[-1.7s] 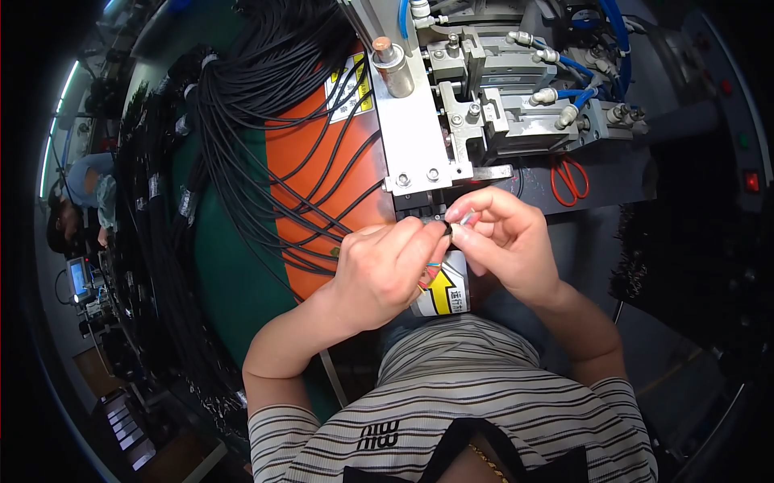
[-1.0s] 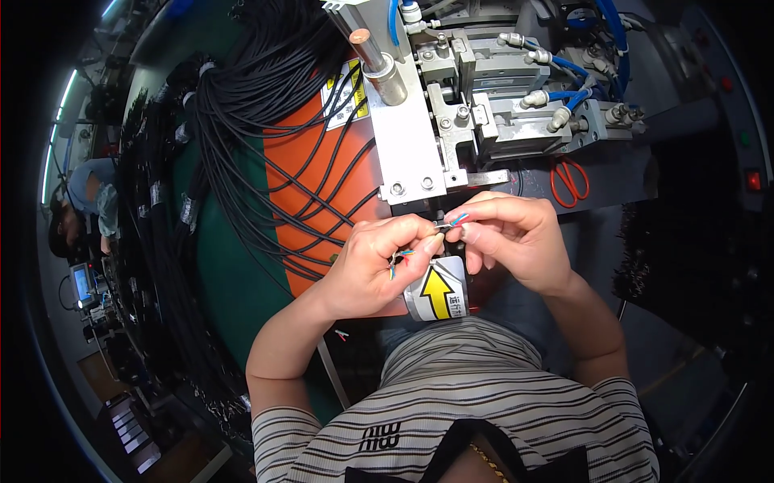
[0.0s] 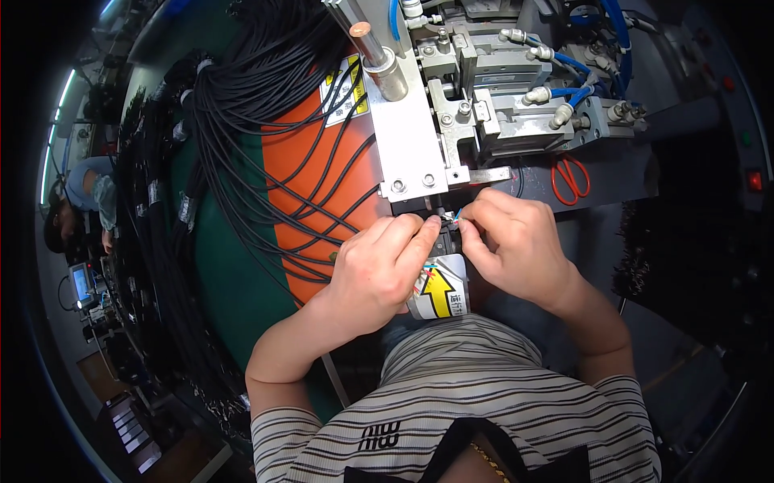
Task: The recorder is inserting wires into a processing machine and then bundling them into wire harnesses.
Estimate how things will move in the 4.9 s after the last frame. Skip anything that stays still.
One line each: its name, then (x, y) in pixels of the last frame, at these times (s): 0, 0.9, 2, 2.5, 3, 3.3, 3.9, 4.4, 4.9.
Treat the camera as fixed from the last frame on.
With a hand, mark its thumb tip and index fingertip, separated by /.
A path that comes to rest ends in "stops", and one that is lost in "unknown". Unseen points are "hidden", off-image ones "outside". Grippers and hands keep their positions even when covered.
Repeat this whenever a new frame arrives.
black cable with colored wire ends: (441, 220) (438, 221) (367, 198) stops
black cable with colored wire ends: (423, 270) hidden (380, 257) (431, 244) (440, 232) (439, 225) (442, 219) stops
black cable with colored wire ends: hidden hidden (376, 267) (388, 297) (401, 278) (393, 269) (411, 284) (406, 279) (401, 274)
left hand: (415, 260)/(437, 217) (419, 272)/(448, 224) (385, 241)/(388, 213) (413, 258)/(418, 237) (433, 246)/(435, 238) (434, 243)/(431, 236) (421, 259)/(430, 220) (422, 260)/(446, 221) (404, 249)/(431, 221)
right hand: (467, 225)/(471, 221) (465, 225)/(465, 217) (452, 244)/(452, 224) (454, 233)/(439, 228) (463, 237)/(447, 208) (465, 221)/(440, 218) (466, 224)/(468, 217) (465, 223)/(465, 215) (464, 216)/(464, 210)

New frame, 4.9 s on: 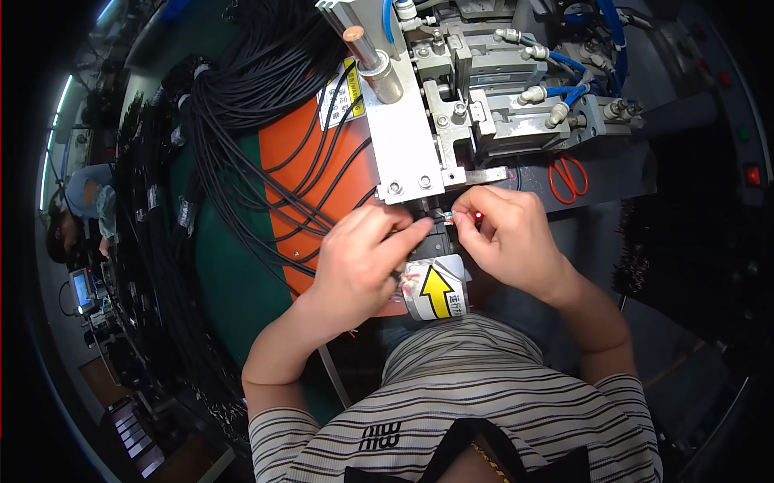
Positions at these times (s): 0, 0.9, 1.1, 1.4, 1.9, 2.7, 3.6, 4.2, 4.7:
black cable with colored wire ends: (435, 220) (354, 192) stops
black cable with colored wire ends: (399, 275) (414, 240) (429, 241) (439, 233) (436, 237) (435, 226) (439, 219) stops
black cable with colored wire ends: hidden (399, 302) (396, 296) (415, 293) (382, 272) (389, 260) hidden hidden hidden
left hand: (402, 251)/(428, 222) (403, 252)/(398, 242) (415, 250)/(410, 239) (430, 243)/(427, 236) (427, 255)/(429, 252) (428, 254)/(427, 260) (420, 259)/(438, 223) stops
right hand: (462, 217)/(462, 211) (456, 229)/(436, 213) (451, 241)/(432, 227) (455, 231)/(442, 220) (461, 231)/(441, 226) (455, 229)/(442, 222) (463, 224)/(463, 218) (463, 218)/(466, 215) (461, 226)/(463, 220)

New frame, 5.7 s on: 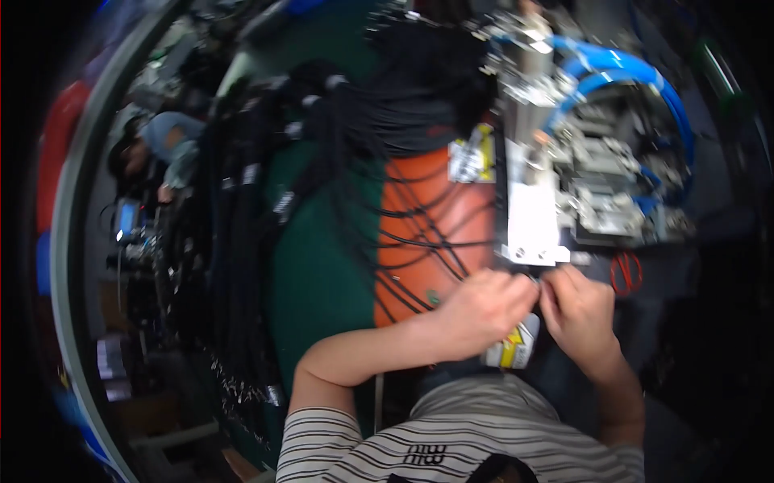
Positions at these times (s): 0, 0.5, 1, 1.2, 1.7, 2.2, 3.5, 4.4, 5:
black cable with colored wire ends: (537, 278) (532, 281) (532, 283) (512, 279) (473, 243) stops
black cable with colored wire ends: hidden hidden hidden (462, 331) (451, 342) (444, 320) (523, 297) (551, 300) (547, 295)
black cable with colored wire ends: hidden hidden hidden hidden hidden hidden (493, 315) (507, 330) (504, 326)
black cable with colored wire ends: hidden hidden hidden hidden hidden hidden (488, 319) (509, 340) (504, 333)
left hand: (512, 316)/(528, 289) (505, 321)/(529, 283) (503, 312)/(531, 287) (470, 303)/(491, 284) (463, 327)/(482, 297) (409, 308)/(428, 290) (486, 309)/(497, 290) (519, 312)/(530, 295) (524, 307)/(529, 296)
right hand: (546, 287)/(549, 283) (541, 285)/(544, 280) (545, 285)/(549, 281) (536, 286)/(541, 283) (478, 342)/(470, 323) (498, 331)/(495, 317) (549, 309)/(548, 275) (544, 293)/(538, 285) (536, 308)/(536, 279)

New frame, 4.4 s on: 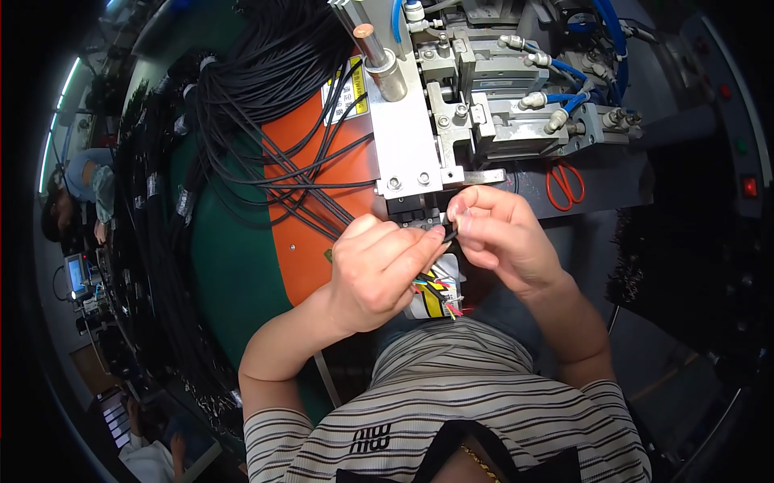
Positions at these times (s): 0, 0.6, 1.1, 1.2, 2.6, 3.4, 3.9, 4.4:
black cable with colored wire ends: (449, 235) (442, 230) (438, 229) (438, 229) (438, 216) (356, 186) stops
black cable with colored wire ends: (421, 278) (416, 273) (397, 266) (392, 259) (430, 279) (393, 269) (432, 223) (444, 229)
black cable with colored wire ends: (426, 289) (419, 282) hidden hidden hidden (395, 282) (404, 273) (407, 272)
left hand: (432, 253)/(437, 232) (437, 247)/(437, 232) (436, 245)/(434, 240) (438, 247)/(437, 243) (416, 268)/(440, 225) (379, 250)/(393, 227) (420, 238)/(421, 221) (433, 245)/(435, 224)
right hand: (455, 225)/(445, 218) (450, 244)/(441, 210) (460, 231)/(438, 223) (458, 234)/(439, 223) (458, 227)/(459, 221) (459, 217)/(463, 207) (451, 234)/(442, 213) (462, 213)/(443, 212)

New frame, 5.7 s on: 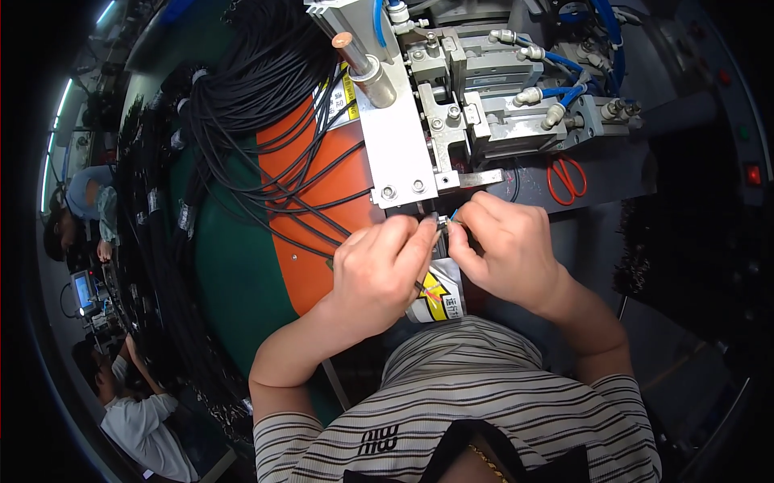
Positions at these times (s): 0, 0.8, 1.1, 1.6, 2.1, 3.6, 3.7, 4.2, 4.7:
black cable with colored wire ends: (438, 223) (434, 224) (434, 223) (439, 220) (420, 225) (351, 198) stops
black cable with colored wire ends: (418, 286) (414, 282) (420, 287) (427, 292) (400, 283) (440, 236) (441, 234) (446, 235) (438, 224)
left hand: (421, 249)/(430, 227) (406, 261)/(426, 222) (411, 267)/(438, 225) (424, 259)/(438, 226) (375, 255)/(395, 225) (427, 247)/(432, 232) (429, 245)/(432, 231) (428, 252)/(435, 237) (419, 262)/(431, 222)
right hand: (461, 223)/(466, 221) (458, 226)/(460, 220) (457, 226)/(457, 220) (459, 223)/(459, 216) (456, 225)/(458, 219) (470, 226)/(449, 201) (464, 223)/(439, 214) (457, 234)/(450, 227) (459, 228)/(463, 226)

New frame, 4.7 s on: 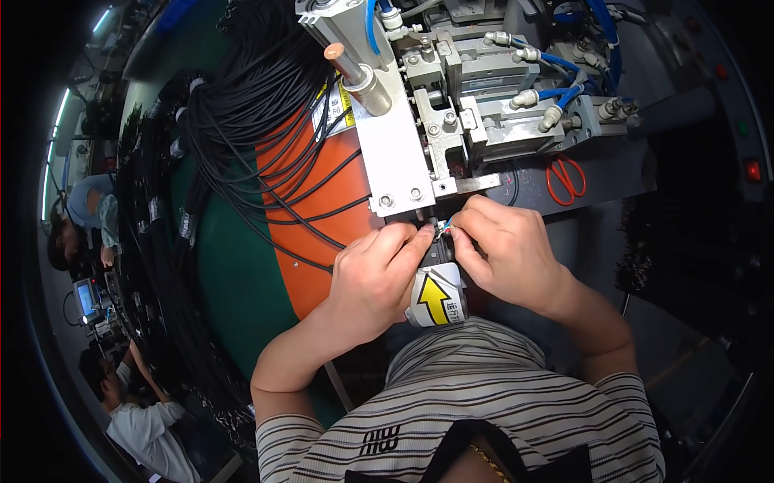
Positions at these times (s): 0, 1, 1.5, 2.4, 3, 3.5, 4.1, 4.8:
black cable with colored wire ends: (435, 231) (421, 233) (355, 202) stops
black cable with colored wire ends: hidden hidden hidden (428, 232) (441, 235) (443, 239) (439, 238) (436, 228)
left hand: (419, 267)/(430, 227) (392, 261)/(417, 233) (386, 251)/(379, 219) (416, 252)/(416, 240) (426, 250)/(429, 232) (429, 251)/(432, 238) (436, 254)/(430, 244) (416, 261)/(430, 225)
right hand: (458, 232)/(462, 229) (443, 229)/(446, 224) (387, 301)/(381, 276) (464, 215)/(443, 225) (455, 224)/(438, 225) (447, 257)/(436, 226) (454, 233)/(438, 229) (459, 232)/(461, 229)

